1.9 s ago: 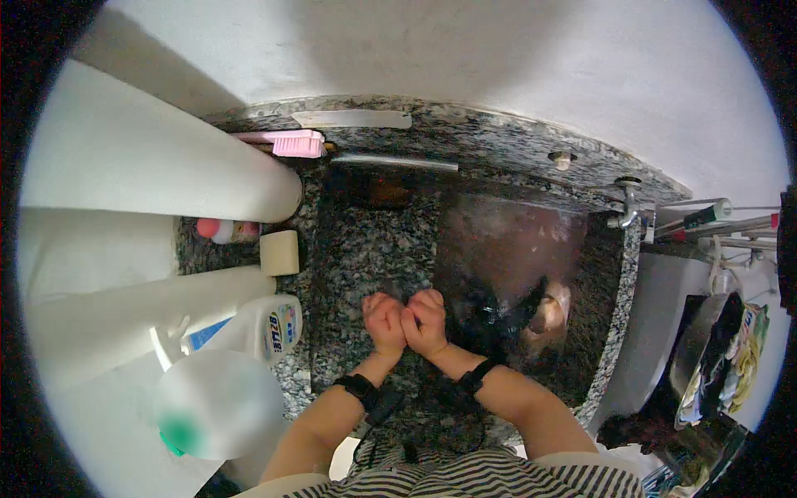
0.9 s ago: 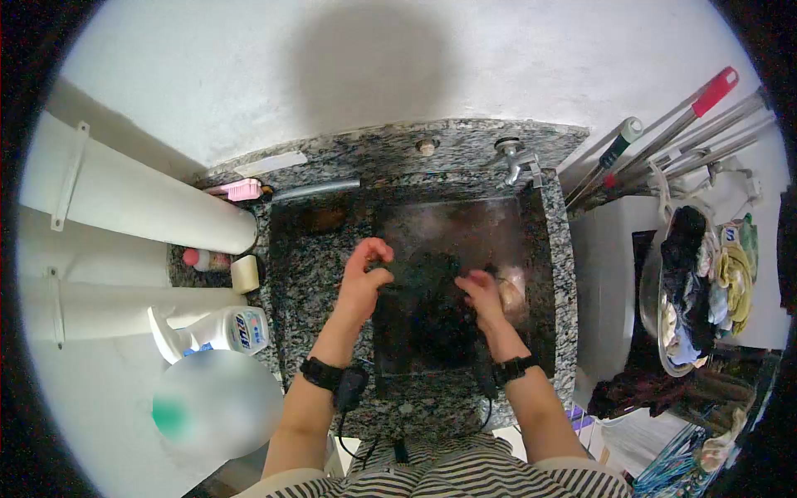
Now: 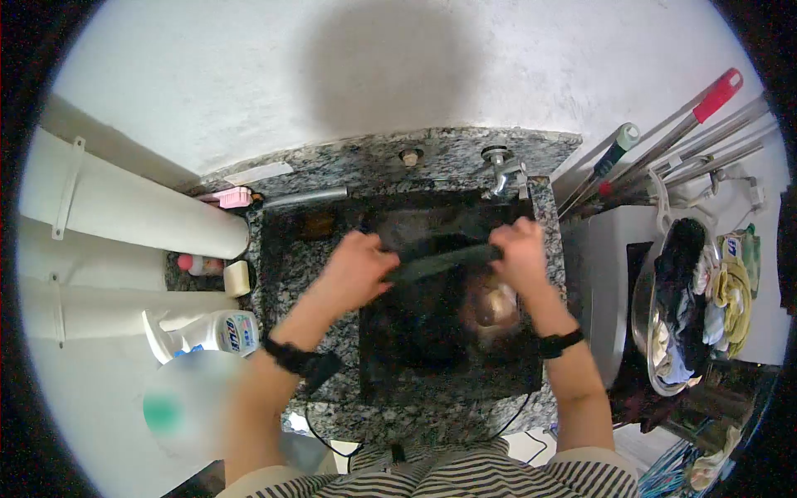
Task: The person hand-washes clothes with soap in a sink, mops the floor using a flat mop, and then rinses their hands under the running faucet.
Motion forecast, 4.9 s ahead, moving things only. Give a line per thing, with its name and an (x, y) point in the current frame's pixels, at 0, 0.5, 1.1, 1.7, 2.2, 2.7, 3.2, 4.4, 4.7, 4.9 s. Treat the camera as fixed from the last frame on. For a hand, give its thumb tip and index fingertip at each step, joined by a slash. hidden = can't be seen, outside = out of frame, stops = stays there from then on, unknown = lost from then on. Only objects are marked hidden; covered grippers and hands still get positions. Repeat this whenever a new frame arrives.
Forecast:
dark green garment: (442, 261) (435, 254) (433, 300) (433, 286) (435, 311) (373, 331) (352, 377) (383, 367) (355, 415) (363, 403)
left hand: (387, 281)/(395, 263) (396, 300)/(398, 291) (300, 300)/(305, 279) (412, 289)/(412, 282) (428, 316)/(422, 304) (293, 336)/(298, 331) (347, 341)/(364, 352) (394, 385)/(395, 353) (337, 403)/(394, 421) (324, 396)/(389, 404)
right hand: (496, 258)/(497, 245) (466, 287)/(471, 274) (571, 266)/(591, 257) (453, 278)/(456, 273) (437, 334)/(462, 293) (425, 315)/(444, 292) (378, 386)/(381, 346) (370, 346)/(390, 286) (424, 369)/(367, 356) (423, 348)/(399, 331)

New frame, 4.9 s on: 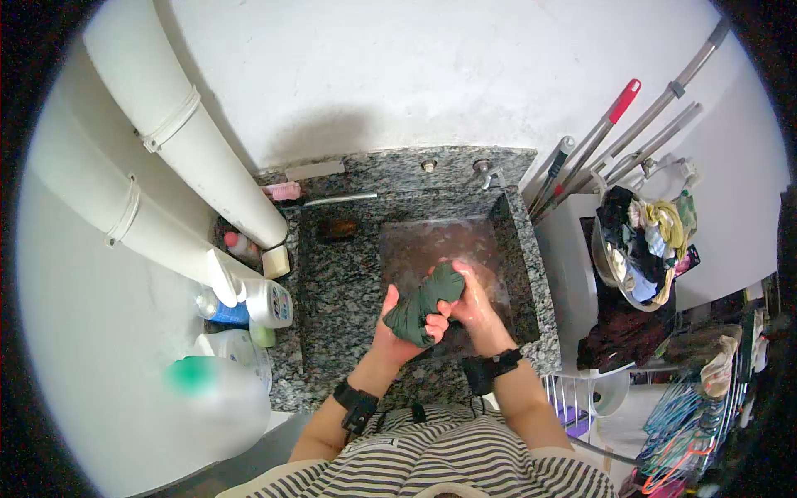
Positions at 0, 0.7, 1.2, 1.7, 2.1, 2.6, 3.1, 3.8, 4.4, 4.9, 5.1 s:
dark green garment: (425, 305) (428, 296) (441, 277) (631, 205) (620, 208) (616, 222) stops
black garment: (419, 321) (419, 321) (419, 321) (419, 321) (419, 321) (419, 321) (419, 321) (412, 297) (425, 290) (416, 281) (426, 286)
left hand: (404, 287)/(448, 294) (452, 316)/(434, 300) (461, 317)/(435, 286) (428, 319)/(425, 309) (430, 330)/(429, 323) (420, 330)/(420, 326) (415, 314)/(409, 314) (422, 307)/(413, 294) (410, 264)/(406, 276) (408, 279)/(410, 282) (421, 278)/(410, 279)
right hand: (461, 260)/(441, 259) (414, 282)/(417, 272) (436, 285)/(452, 268) (631, 232)/(653, 205) (597, 246)/(612, 216) (601, 248)/(608, 223) (467, 294)/(468, 277) (466, 269)/(467, 264) (436, 271)/(427, 284) (411, 274)/(417, 277) (418, 268)/(424, 272)

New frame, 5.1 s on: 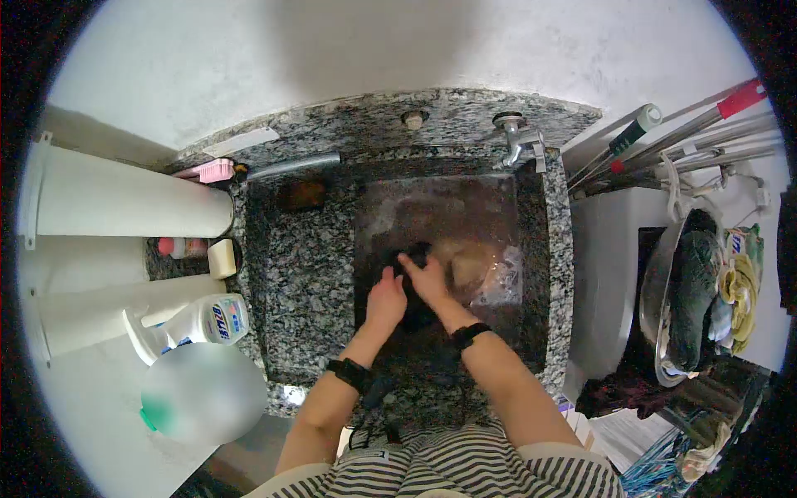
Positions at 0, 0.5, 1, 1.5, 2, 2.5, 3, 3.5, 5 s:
black garment: (412, 280) (432, 258) (416, 265) (426, 253) (430, 276) (418, 265) (418, 278) (428, 265) (368, 350)
left hand: (402, 278)/(389, 273) (406, 277)/(395, 254) (392, 250)/(407, 248) (391, 258)/(397, 259) (394, 265)/(408, 264) (398, 255)/(403, 260) (392, 271)/(380, 265) (412, 266)/(416, 245) (388, 331)/(403, 320)
right hand: (402, 257)/(413, 257) (417, 265)/(403, 250) (432, 247)/(432, 242) (420, 247)/(438, 224) (388, 290)/(385, 272) (410, 237)/(416, 236) (433, 247)/(441, 249) (431, 258)/(431, 251) (387, 359)/(401, 310)

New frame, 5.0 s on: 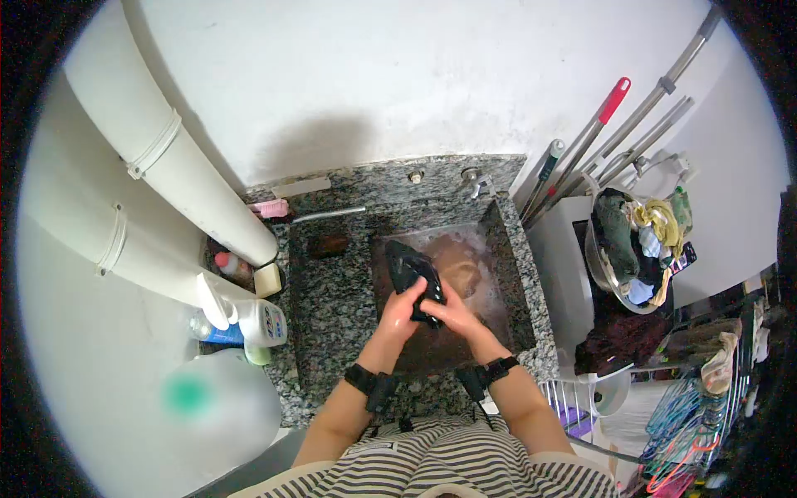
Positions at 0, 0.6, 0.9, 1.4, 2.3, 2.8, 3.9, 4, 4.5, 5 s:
black garment: (415, 276) (410, 307) (427, 329) (416, 334) (428, 329) (331, 373) stops
beige underwear: (456, 269) (456, 269) (456, 269) (456, 269) (456, 269) (448, 267) (414, 299) (405, 297) (330, 253) (339, 294)
left hand: (421, 278)/(428, 275) (419, 323)/(405, 307) (424, 354)/(416, 332) (399, 321)/(401, 315) (431, 337)/(435, 325) (353, 367)/(335, 345) (407, 280)/(416, 274) (390, 284)/(396, 281) (317, 259)/(306, 256) (382, 339)/(364, 309)
right hand: (421, 302)/(424, 277) (429, 314)/(420, 316) (422, 313)/(423, 311) (405, 332)/(414, 331) (392, 309)/(402, 311) (453, 281)/(455, 273) (436, 292)/(432, 298) (430, 284)/(427, 288) (369, 244)/(372, 247) (334, 255)/(331, 241)

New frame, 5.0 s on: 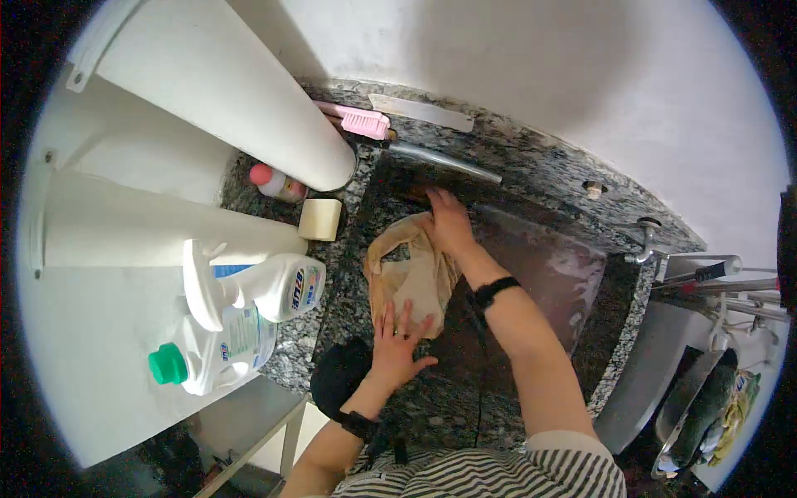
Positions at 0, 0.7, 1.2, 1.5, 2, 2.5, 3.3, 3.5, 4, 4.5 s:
brown scrub brush: (416, 192) (526, 275) (435, 223) (421, 296) (412, 249) (412, 265) (413, 294) (416, 226) (430, 224) (473, 251)
left hand: (433, 360)/(432, 318) (434, 355)/(429, 320) (431, 365)/(421, 328) (430, 371)/(420, 329) (430, 370)/(421, 328) stops
right hand: (427, 215)/(432, 194) (523, 282)/(542, 267) (426, 238)/(431, 213) (413, 312)/(416, 288) (405, 263)/(409, 239) (542, 279)/(554, 278) (407, 311)/(404, 290) (411, 242)/(412, 224) (420, 223)/(428, 208) (460, 258)/(472, 238)

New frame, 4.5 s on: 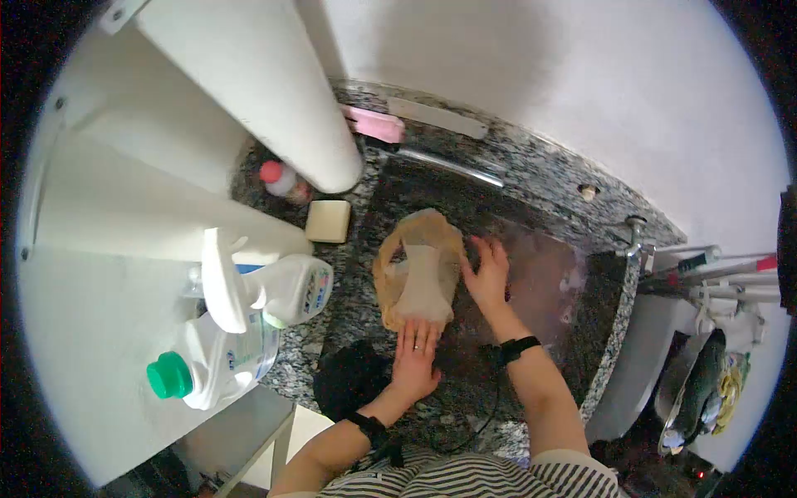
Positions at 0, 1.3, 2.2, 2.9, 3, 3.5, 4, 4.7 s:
brown scrub brush: (474, 253) hidden hidden hidden hidden (462, 294) (488, 294) (417, 221)
pale yellow soap bar: (327, 220) (416, 273) (412, 250) (324, 215) (329, 211) stops
right hand: (465, 259)/(476, 239) (414, 290)/(404, 270) (409, 267)/(405, 250) (322, 241)/(320, 213) (370, 235)/(374, 212) (443, 311)/(475, 280) (478, 305)/(505, 284) (415, 234)/(417, 213)

